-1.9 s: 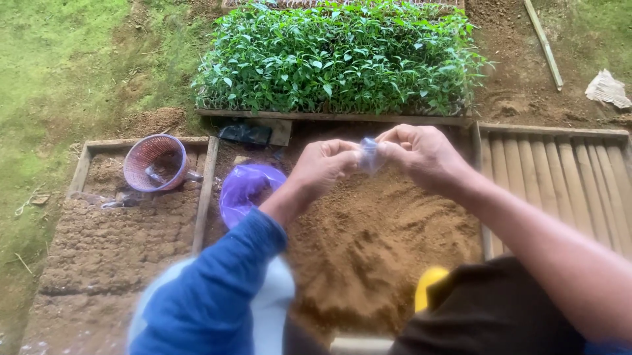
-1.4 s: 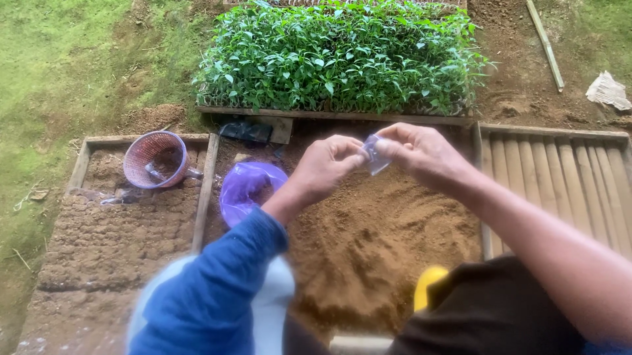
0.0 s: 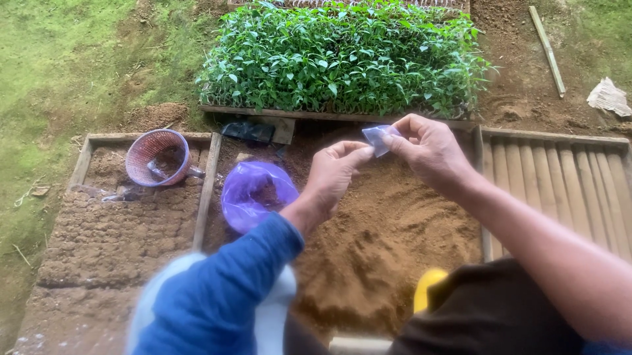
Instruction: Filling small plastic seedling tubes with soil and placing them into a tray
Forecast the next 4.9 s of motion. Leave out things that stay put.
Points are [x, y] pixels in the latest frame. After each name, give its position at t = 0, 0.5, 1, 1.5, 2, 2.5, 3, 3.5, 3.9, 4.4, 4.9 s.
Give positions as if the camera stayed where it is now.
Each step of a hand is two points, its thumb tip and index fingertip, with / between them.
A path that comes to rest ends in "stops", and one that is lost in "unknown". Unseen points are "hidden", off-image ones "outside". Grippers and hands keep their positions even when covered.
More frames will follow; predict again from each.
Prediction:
small clear plastic seedling tube: [379, 139] [377, 141] [379, 140] [380, 139] [383, 142] [355, 146] [341, 148] [322, 155] [315, 161] [305, 174] [325, 202]
left hand: [374, 147]/[371, 145] [374, 153]/[372, 149] [364, 155]/[371, 140] [368, 155]/[379, 135] [370, 156]/[376, 136] [353, 159]/[348, 154] [335, 170]/[337, 146] [316, 182]/[318, 154] [310, 187]/[311, 160] [301, 200]/[303, 173] [320, 227]/[328, 207]
right hand: [381, 142]/[382, 140] [380, 139]/[381, 140] [384, 137]/[382, 140] [386, 136]/[384, 141] [390, 142]/[389, 141] [380, 180]/[390, 174] [321, 211]/[312, 189] [294, 232]/[287, 219] [290, 247]/[285, 240] [296, 240]/[298, 248] [360, 180]/[350, 178]

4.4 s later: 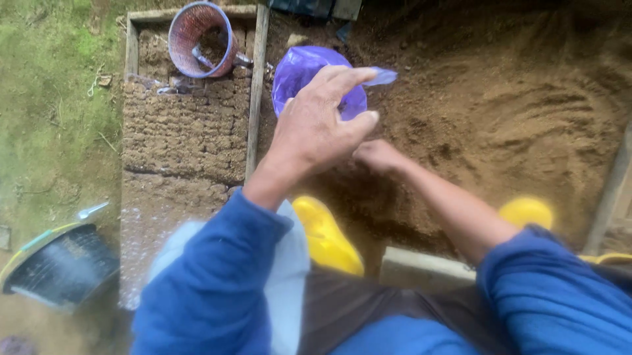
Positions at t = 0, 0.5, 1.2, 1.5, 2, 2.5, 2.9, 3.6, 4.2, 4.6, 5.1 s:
small clear plastic seedling tube: [380, 76] [399, 115] [436, 128] hidden hidden hidden hidden hidden [425, 111] [423, 114] [447, 81]
left hand: [370, 116]/[376, 74] [388, 147]/[403, 122] [414, 156]/[437, 136] [412, 159]/[432, 135] [413, 162]/[432, 139] [415, 163]/[434, 137] [414, 161]/[432, 140] [412, 155]/[433, 142] [410, 149]/[418, 127] [420, 141]/[423, 114] [408, 123]/[405, 73]
right hand: [354, 154]/[356, 163] [453, 81]/[438, 79] [494, 53]/[472, 77] [488, 59]/[470, 86] [490, 61]/[472, 88] [487, 66]/[472, 93] [483, 72]/[467, 96] [487, 82]/[460, 67] [444, 101]/[423, 109] [414, 129]/[412, 101] [434, 101]/[433, 84]

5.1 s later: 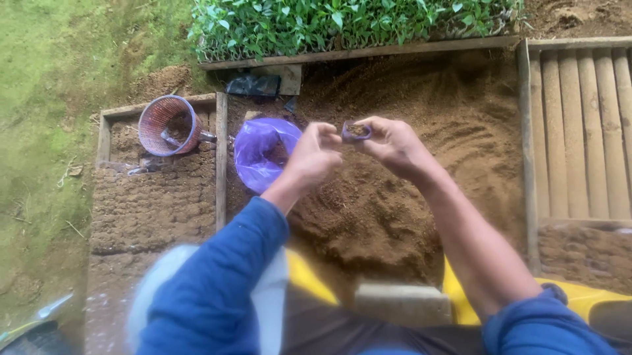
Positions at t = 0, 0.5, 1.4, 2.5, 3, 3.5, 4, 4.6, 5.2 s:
small clear plastic seedling tube: [357, 131] [349, 137] [350, 138] [368, 167] [371, 174] [362, 161] [352, 150] [346, 148] [345, 146]
left hand: [339, 166]/[330, 130] [368, 154]/[363, 128] [363, 157]/[361, 135] [381, 187]/[377, 162] [387, 195]/[384, 181] [381, 177]/[377, 163] [367, 152]/[363, 149] [364, 140]/[362, 140] [363, 136]/[359, 142]
right hand: [350, 147]/[348, 135] [358, 151]/[341, 130] [379, 175]/[382, 157] [416, 96]/[401, 111] [386, 104]/[376, 134] [373, 116]/[345, 127] [363, 138]/[345, 133] [360, 143]/[338, 129] [362, 144]/[341, 127]

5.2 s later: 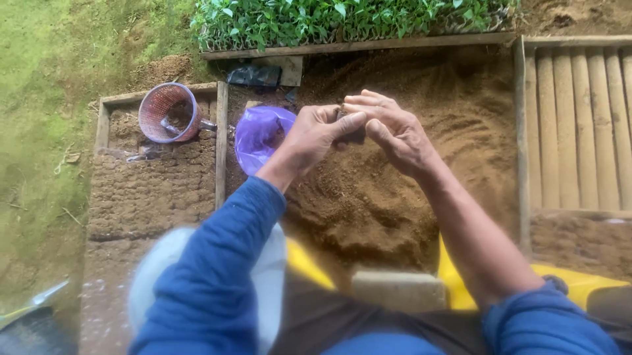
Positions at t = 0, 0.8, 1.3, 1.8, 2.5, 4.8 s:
small clear plastic seedling tube: [351, 126] [367, 127] [483, 78] [622, 196] outside hidden
left hand: [368, 117]/[363, 124] [396, 158]/[388, 106] [382, 158]/[383, 113] [335, 179]/[342, 146] [345, 190]/[345, 164] [267, 172]/[270, 165]
right hand: [367, 123]/[346, 108] [372, 142]/[360, 125] [503, 58]/[492, 60] unknown

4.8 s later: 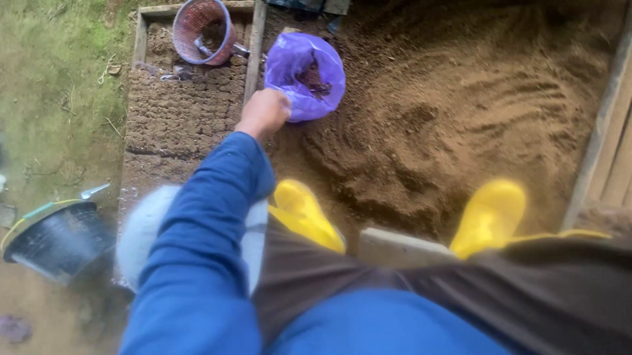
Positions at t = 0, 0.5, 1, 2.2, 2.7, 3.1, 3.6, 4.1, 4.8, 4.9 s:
small clear plastic seedling tube: hidden hidden hidden [304, 71] [375, 50] [423, 30] [432, 22] outside [433, 5] [434, 5]
left hand: [287, 113]/[292, 106] [301, 109]/[302, 115] [303, 84]/[315, 79] [298, 67]/[296, 65] [375, 36]/[373, 37] [411, 4]/[418, 4] [417, 37]/[422, 22] [429, 2]/outside [425, 7]/[422, 12] [422, 15]/[419, 14]

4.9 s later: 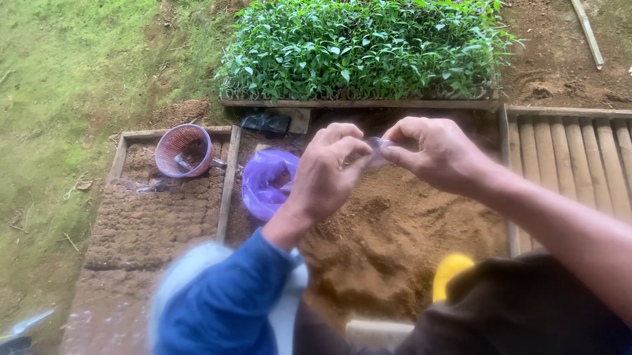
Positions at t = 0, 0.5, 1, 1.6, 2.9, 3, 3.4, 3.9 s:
small clear plastic seedling tube: [376, 152] [373, 153] [375, 157] [373, 155] [318, 144] [308, 147] [278, 145] [267, 156]
left hand: [370, 157]/[368, 157] [371, 165]/[378, 150] [370, 168]/[381, 146] [358, 161]/[373, 146] [306, 164]/[321, 138] [299, 166]/[310, 142] [272, 162]/[273, 141] [264, 177]/[262, 155]
right hand: [384, 155]/[388, 155] [382, 158]/[384, 154] [383, 157]/[383, 156] [385, 156]/[386, 154] [383, 187]/[373, 166] [387, 179]/[371, 165] [346, 177]/[340, 152] [340, 140]/[356, 119]

